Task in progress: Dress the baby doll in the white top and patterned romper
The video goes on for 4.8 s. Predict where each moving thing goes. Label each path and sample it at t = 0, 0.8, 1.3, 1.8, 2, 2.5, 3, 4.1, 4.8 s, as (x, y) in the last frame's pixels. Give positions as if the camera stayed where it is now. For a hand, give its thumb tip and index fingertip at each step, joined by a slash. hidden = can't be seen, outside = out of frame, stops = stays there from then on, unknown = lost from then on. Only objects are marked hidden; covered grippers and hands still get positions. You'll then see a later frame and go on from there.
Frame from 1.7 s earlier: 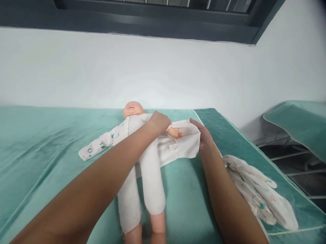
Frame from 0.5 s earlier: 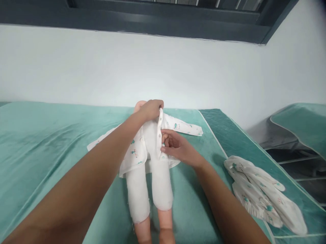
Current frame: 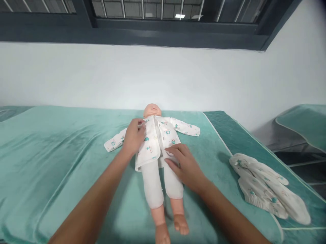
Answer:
baby doll: (157, 150) (162, 139) (162, 136) (166, 139) stops
white buttoned baby top: (156, 139) (162, 130) (165, 127) (170, 141) stops
patterned romper pants: (266, 186) (266, 186) (266, 186) (259, 193) (255, 196) hidden hidden (165, 225) (163, 197)
left hand: (144, 125)/(147, 121) (151, 127)/(152, 125) (148, 128)/(148, 126) (158, 152)/(160, 144) (209, 186)/(209, 162) unknown
right hand: (167, 158)/(164, 150) (176, 125)/(175, 130) (192, 124)/(190, 123) unknown

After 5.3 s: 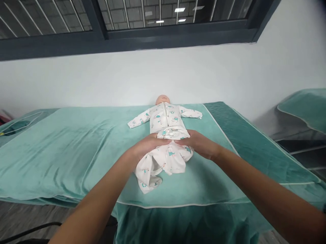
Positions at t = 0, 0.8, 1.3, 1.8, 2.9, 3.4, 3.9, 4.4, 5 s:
patterned romper pants: (164, 157) (175, 176) (172, 161) (168, 146) (165, 141) (164, 142) (165, 141) (166, 141) (172, 164)
left hand: (173, 142)/(176, 139) (180, 165)/(181, 168) (183, 147)/(183, 147) (173, 132)/(175, 129) (168, 118)/(163, 124) (161, 117)/(165, 122) (162, 119)/(166, 123) (162, 121)/(166, 123) (167, 160)/(166, 158)
right hand: (175, 146)/(169, 139) (184, 168)/(179, 163) (187, 147)/(186, 146) (186, 132)/(187, 132) (163, 129)/(173, 136) (168, 131)/(162, 127) (165, 135)/(160, 133) (164, 134)/(160, 135) (166, 148)/(164, 150)

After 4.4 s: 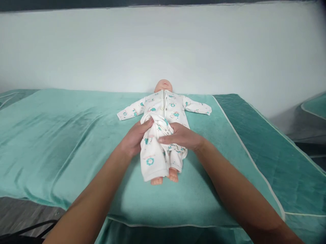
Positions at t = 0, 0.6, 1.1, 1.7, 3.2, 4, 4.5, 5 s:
white buttoned baby top: (165, 105) (165, 105) (165, 105) (165, 105) (165, 105) (165, 105) (162, 109) (162, 113)
patterned romper pants: (161, 146) (168, 180) (163, 174) (161, 168) (158, 156) (158, 151) (160, 154) (160, 154)
left hand: (158, 117)/(163, 120) (160, 182)/(159, 171) (145, 169)/(147, 171) (147, 158)/(151, 154) (140, 136)/(141, 132) (139, 135)/(138, 142) (158, 130)/(155, 122) (121, 118)/(119, 119)
right hand: (158, 139)/(153, 137) (161, 156)/(158, 158) (161, 151)/(159, 154) (160, 146)/(157, 147) (159, 145)/(152, 141) (159, 140)/(158, 136) (170, 130)/(172, 128) (214, 122)/(218, 129)

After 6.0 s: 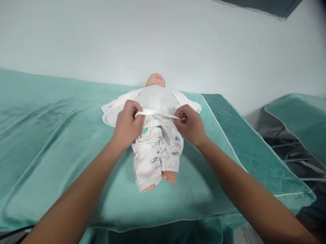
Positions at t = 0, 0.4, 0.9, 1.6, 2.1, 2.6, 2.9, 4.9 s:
left hand: (139, 117)/(138, 112) (144, 113)/(141, 110) (139, 108)/(138, 108) (139, 112)/(135, 112) (140, 105)/(138, 106) (141, 107)/(138, 107) (141, 108)/(138, 114) (139, 101)/(143, 106)
right hand: (177, 123)/(177, 119) (178, 115)/(176, 113) (173, 105)/(173, 104) (171, 109)/(177, 116) (171, 113)/(173, 115) (173, 113)/(174, 111) (174, 108)/(174, 112) (166, 108)/(170, 107)

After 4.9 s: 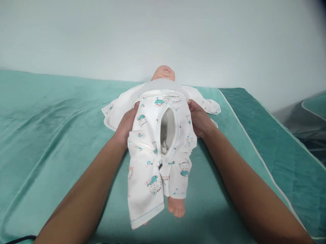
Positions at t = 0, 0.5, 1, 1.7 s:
baby doll: (163, 118) (164, 120) (161, 115) (162, 110)
patterned romper pants: (161, 150) (163, 152) (162, 147) (163, 141)
left hand: (143, 102)/(149, 108) (142, 104)/(143, 99) (143, 90)/(143, 96) (147, 84)/(144, 88)
right hand: (178, 111)/(183, 108) (185, 109)/(187, 107) (179, 98)/(182, 101) (172, 87)/(178, 93)

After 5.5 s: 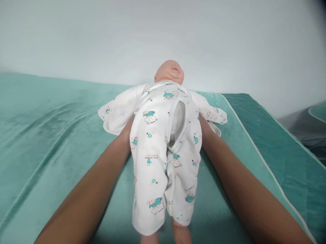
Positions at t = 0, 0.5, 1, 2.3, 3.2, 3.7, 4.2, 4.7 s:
patterned romper pants: hidden hidden (166, 147) (167, 142) (168, 146) (166, 148) (165, 156) (167, 155)

